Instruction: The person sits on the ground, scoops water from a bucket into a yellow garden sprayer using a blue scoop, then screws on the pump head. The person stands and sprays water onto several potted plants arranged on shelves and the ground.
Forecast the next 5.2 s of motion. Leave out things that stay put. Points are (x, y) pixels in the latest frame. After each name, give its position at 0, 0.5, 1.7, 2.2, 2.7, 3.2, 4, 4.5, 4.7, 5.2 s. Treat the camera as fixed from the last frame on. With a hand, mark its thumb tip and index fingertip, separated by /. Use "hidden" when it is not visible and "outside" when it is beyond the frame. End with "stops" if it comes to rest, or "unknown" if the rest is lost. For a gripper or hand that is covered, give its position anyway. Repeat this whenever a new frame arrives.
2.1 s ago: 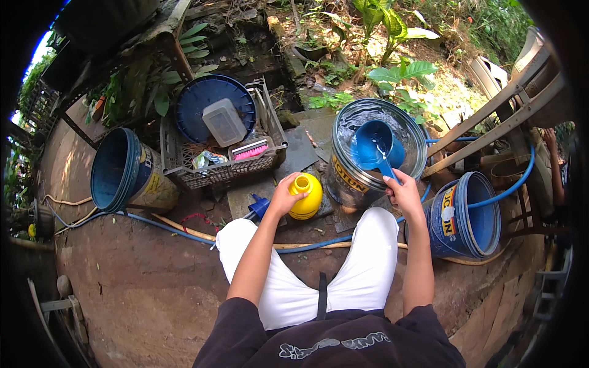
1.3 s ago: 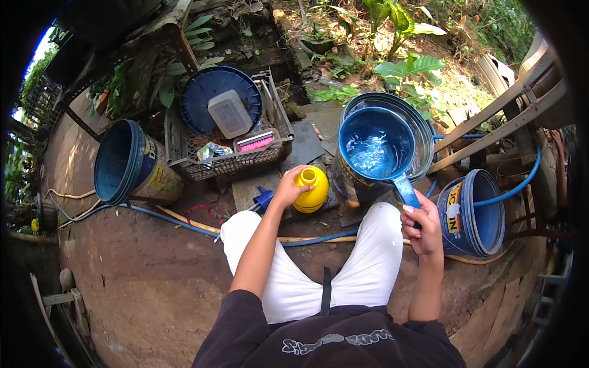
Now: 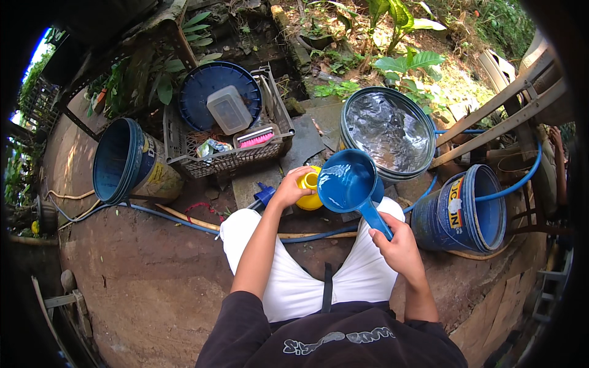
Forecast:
blue plastic water scoop: (350, 183) (356, 180) (367, 172) (367, 168) (364, 165) (363, 164) (360, 161) (404, 130) (403, 135) (399, 129)
left hand: (313, 194)/(314, 172) (315, 192)/(314, 171) (316, 193)/(316, 171) (316, 192)/(315, 170) (315, 191)/(314, 169) (316, 191)/(315, 169) (316, 190)/(315, 168) (314, 182)/(309, 163) (316, 181)/(309, 162) (313, 171)/(306, 159)
right hand: (373, 231)/(373, 219) (379, 234)/(382, 218) (389, 227)/(393, 209) (389, 225)/(392, 207) (386, 223)/(391, 206) (384, 222)/(390, 204) (381, 220)/(388, 201) (417, 184)/(410, 182) (411, 173)/(402, 168) (385, 182)/(409, 163)

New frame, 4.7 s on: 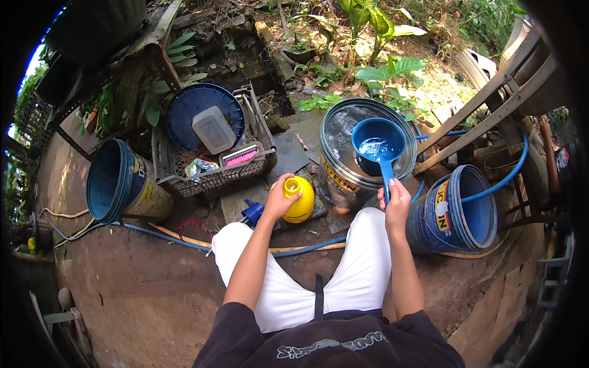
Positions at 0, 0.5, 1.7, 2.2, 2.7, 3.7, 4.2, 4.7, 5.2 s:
blue plastic water scoop: (379, 144) (375, 139) (385, 132) stops
blue sprayer pump head: (253, 212) (253, 212) (262, 207) (247, 175) (253, 141) (267, 151) (274, 152) (284, 158) (293, 180)
left hand: (300, 195)/(292, 177) (296, 185)/(289, 174) (261, 213)/(244, 192) (254, 192)/(229, 159) (262, 161)/(227, 123) (274, 169)/(244, 136) (284, 172)/(256, 138) (296, 167)/(273, 134) (302, 191)/(292, 165)
right hand: (392, 180)/(382, 176) (367, 192)/(390, 170) (291, 195)/(294, 177) (290, 196)/(293, 179) (290, 186)/(287, 164) (293, 197)/(295, 170) (293, 192)/(290, 178) (292, 191)/(296, 181) (314, 170)/(311, 161)

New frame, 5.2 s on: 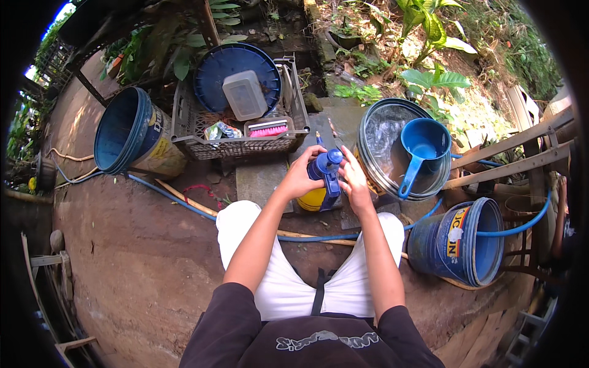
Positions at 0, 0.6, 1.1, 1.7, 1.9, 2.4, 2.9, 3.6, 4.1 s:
left hand: (329, 183)/(324, 152) (335, 192)/(317, 158) (306, 173)/(307, 141) (310, 178)/(311, 152) (318, 175)/(308, 156) (306, 169)/(317, 156) (306, 180)/(311, 158) (323, 173)/(304, 159) (334, 178)/(304, 148)
right hand: (347, 164)/(344, 152) (328, 174)/(331, 159) (332, 183)/(336, 173) (336, 179)/(343, 159) (324, 192)/(334, 175) (333, 182)/(339, 166) (339, 180)/(345, 161) (319, 186)/(332, 161) (316, 183)/(326, 166)

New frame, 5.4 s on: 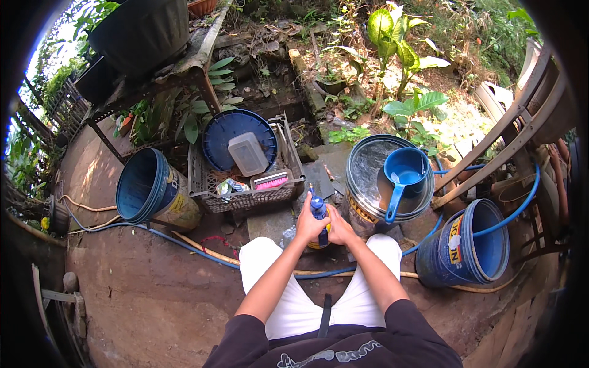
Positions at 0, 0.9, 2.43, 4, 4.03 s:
left hand: (327, 219)/(306, 192) (326, 223)/(311, 191) (328, 232)/(324, 240) stops
right hand: (323, 234)/(327, 205) (321, 236)/(328, 204) (285, 186)/(303, 176) (283, 177)/(300, 155) (282, 178)/(299, 156)

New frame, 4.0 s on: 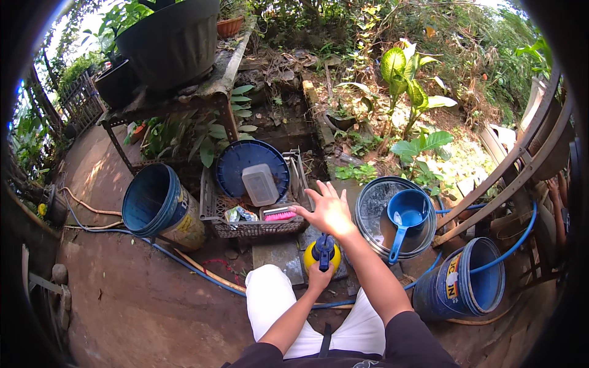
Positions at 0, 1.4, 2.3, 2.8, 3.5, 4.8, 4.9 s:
right hand: (296, 210)/(312, 190) (299, 199)/(317, 180) (321, 207)/(324, 202) (296, 217)/(313, 212) (322, 226)/(325, 220) (309, 217)/(306, 194) (301, 202)/(302, 175)

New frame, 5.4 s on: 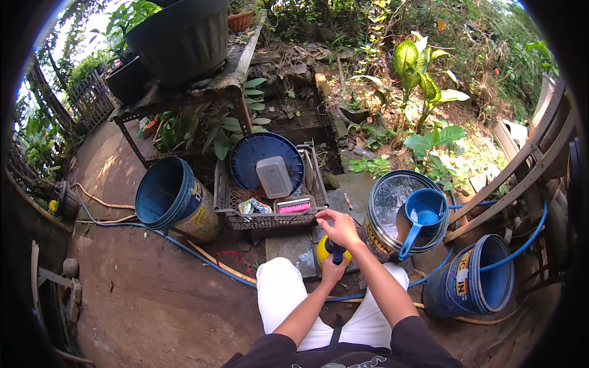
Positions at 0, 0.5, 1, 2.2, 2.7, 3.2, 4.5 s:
right hand: (322, 220)/(322, 216) (336, 227)/(339, 225) (328, 200)/(335, 203) (331, 196)/(343, 196) (317, 218)/(328, 210) (321, 225)/(330, 217) (329, 216)/(331, 209)

